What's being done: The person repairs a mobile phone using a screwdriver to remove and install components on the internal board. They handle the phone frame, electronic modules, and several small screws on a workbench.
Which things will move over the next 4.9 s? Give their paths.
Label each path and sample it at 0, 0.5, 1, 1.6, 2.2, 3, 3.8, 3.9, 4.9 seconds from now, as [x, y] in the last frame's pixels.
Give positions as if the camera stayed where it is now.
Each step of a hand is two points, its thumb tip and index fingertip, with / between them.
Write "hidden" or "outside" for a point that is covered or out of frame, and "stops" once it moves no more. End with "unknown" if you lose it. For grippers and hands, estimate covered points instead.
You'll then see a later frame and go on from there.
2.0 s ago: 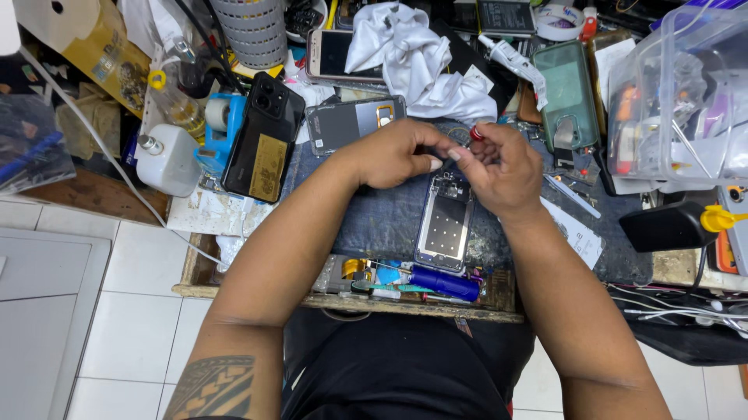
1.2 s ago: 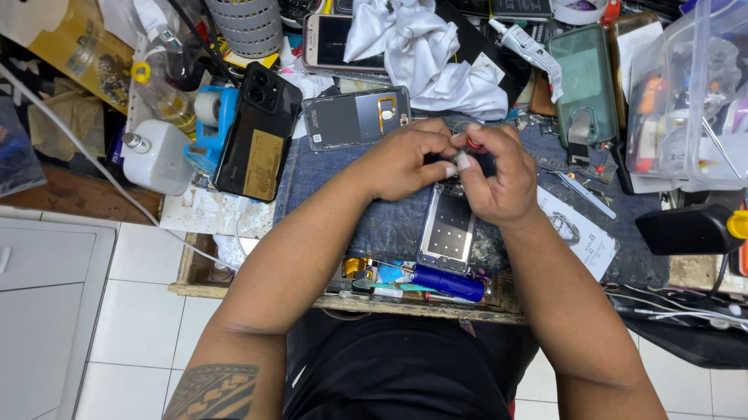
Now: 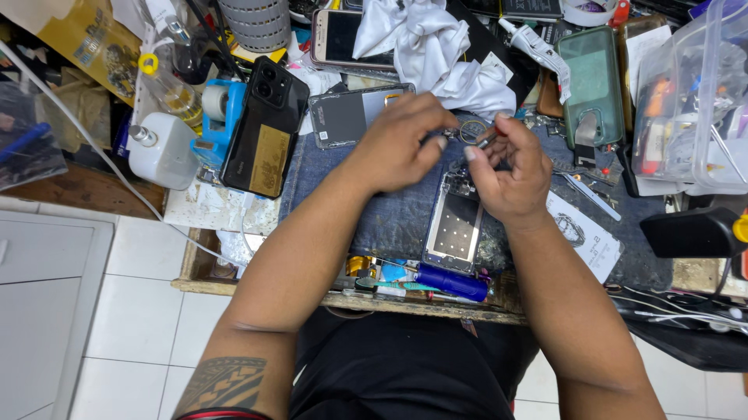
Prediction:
left hand: [440, 145]/[449, 126] [398, 110]/[403, 100] [444, 181]/[440, 167] [365, 161]/[362, 156] [365, 166]/[365, 160] [459, 156]/[466, 139] [467, 168]/[472, 146] [467, 166]/[468, 150] [435, 164]/[450, 151]
right hand: [467, 151]/[499, 117] [475, 156]/[508, 114] [484, 153]/[529, 114] [475, 150]/[507, 113] [463, 154]/[486, 123] [459, 150]/[482, 118] [473, 149]/[492, 118] [476, 150]/[492, 119] [476, 151]/[510, 113]

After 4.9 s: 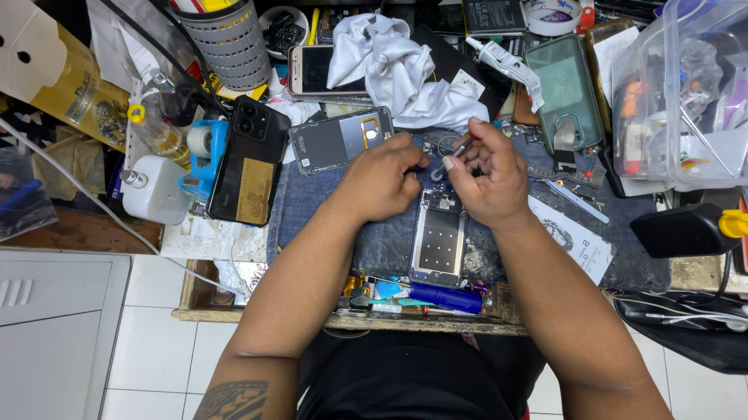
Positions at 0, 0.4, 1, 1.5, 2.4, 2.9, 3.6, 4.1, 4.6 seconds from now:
precision screwdriver with red cap: [458, 150] [459, 150] [458, 154] [447, 161] [449, 155] [460, 155] [451, 163] stops
left hand: [409, 178]/[423, 165] [418, 184]/[425, 174] [413, 183]/[423, 171] [414, 186]/[422, 171] [413, 189]/[422, 175] [419, 186]/[423, 177] [443, 178]/[452, 165] stops
right hand: [447, 162]/[472, 123] [450, 159]/[475, 122] [448, 163]/[470, 129] [442, 172]/[454, 141] [444, 166]/[461, 130] [452, 165]/[474, 128] [441, 166]/[461, 139] stops

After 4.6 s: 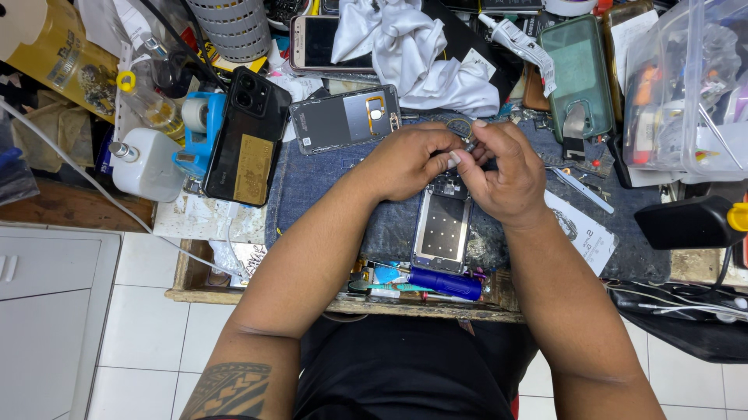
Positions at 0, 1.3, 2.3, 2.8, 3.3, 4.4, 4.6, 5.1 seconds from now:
left hand: [458, 161]/[461, 152] [457, 168]/[448, 150] [429, 150]/[434, 142] [430, 157]/[435, 149] [436, 176]/[442, 159] [367, 173]/[367, 165] [415, 163]/[415, 149] [454, 171]/[444, 155]
right hand: [454, 152]/[477, 125] [455, 150]/[472, 119] [456, 152]/[478, 115] [460, 149]/[486, 108] [473, 148]/[506, 107] [453, 161]/[474, 126] [444, 163]/[462, 133] [449, 157]/[465, 125]

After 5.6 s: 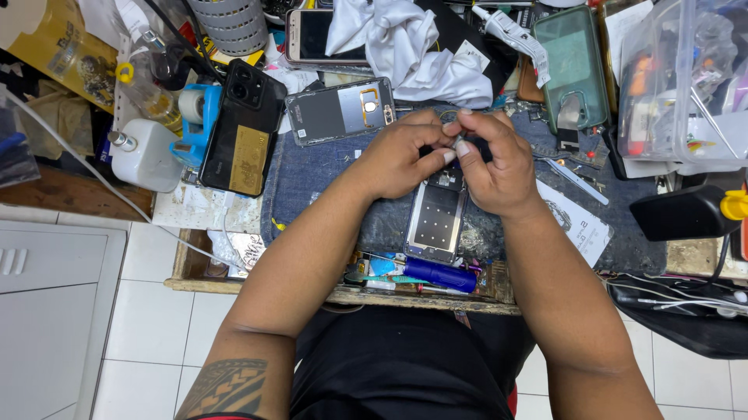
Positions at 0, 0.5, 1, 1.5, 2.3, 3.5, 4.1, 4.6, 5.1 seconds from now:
precision screwdriver with red cap: [458, 140] [461, 139] [460, 139] [465, 135] [475, 134] [468, 137] [473, 139] stops
left hand: [449, 158]/[449, 144] [440, 169]/[440, 147] [418, 158]/[432, 142] [417, 163]/[434, 151] [375, 156]/[375, 149] [396, 166]/[403, 148] [468, 165]/[464, 137] [463, 163]/[461, 146] [463, 162]/[457, 148]
right hand: [454, 144]/[461, 112] [447, 145]/[467, 111] [443, 149]/[464, 106] [454, 144]/[476, 103] [464, 142]/[483, 103] [454, 144]/[472, 111] [470, 145]/[478, 114] stops

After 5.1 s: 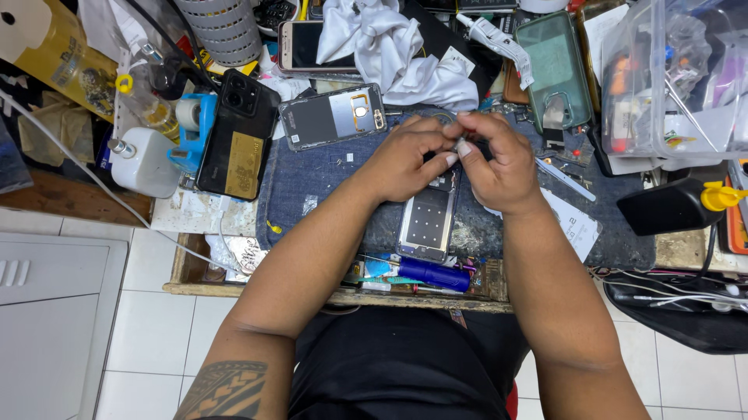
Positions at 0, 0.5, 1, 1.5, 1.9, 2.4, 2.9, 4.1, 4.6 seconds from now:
precision screwdriver with red cap: [460, 139] [457, 139] [465, 134] [466, 134] [479, 127] [490, 140] [487, 143] [483, 139] [488, 137]
left hand: [453, 162]/[446, 148] [446, 164]/[443, 147] [421, 161]/[438, 146] [419, 166]/[438, 152] [445, 168]/[437, 160] [338, 164]/[341, 154] [337, 168]/[339, 158] [472, 166]/[468, 144] [471, 165]/[476, 146]
right hand: [456, 147]/[463, 116] [442, 153]/[458, 111] [446, 148]/[470, 97] [464, 146]/[476, 98] [474, 135]/[510, 89] [477, 147]/[510, 108] [475, 149]/[506, 111] [472, 144]/[486, 114] [476, 143]/[494, 112]

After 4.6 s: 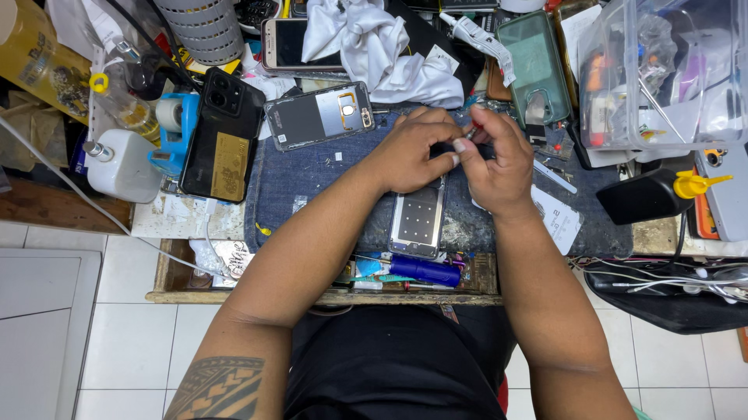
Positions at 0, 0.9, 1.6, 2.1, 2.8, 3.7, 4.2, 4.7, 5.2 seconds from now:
precision screwdriver with red cap: [470, 134] [470, 143] [481, 138] [476, 150] [456, 161] [456, 154] [450, 153] [446, 162] [453, 162]
left hand: [454, 163]/[458, 144] [450, 165]/[445, 149] [430, 168]/[441, 154] [368, 168]/[367, 158] [326, 171]/[329, 158] [360, 180]/[371, 167] [360, 183]/[370, 173] [362, 186]/[373, 175] [364, 187]/[375, 176]
right hand: [458, 141]/[474, 110] [456, 150]/[481, 112] [471, 146]/[504, 107] [464, 160]/[491, 121] [448, 168]/[459, 136] [438, 162]/[460, 151] [450, 157]/[455, 148] [442, 154]/[453, 142] [450, 170]/[440, 140]

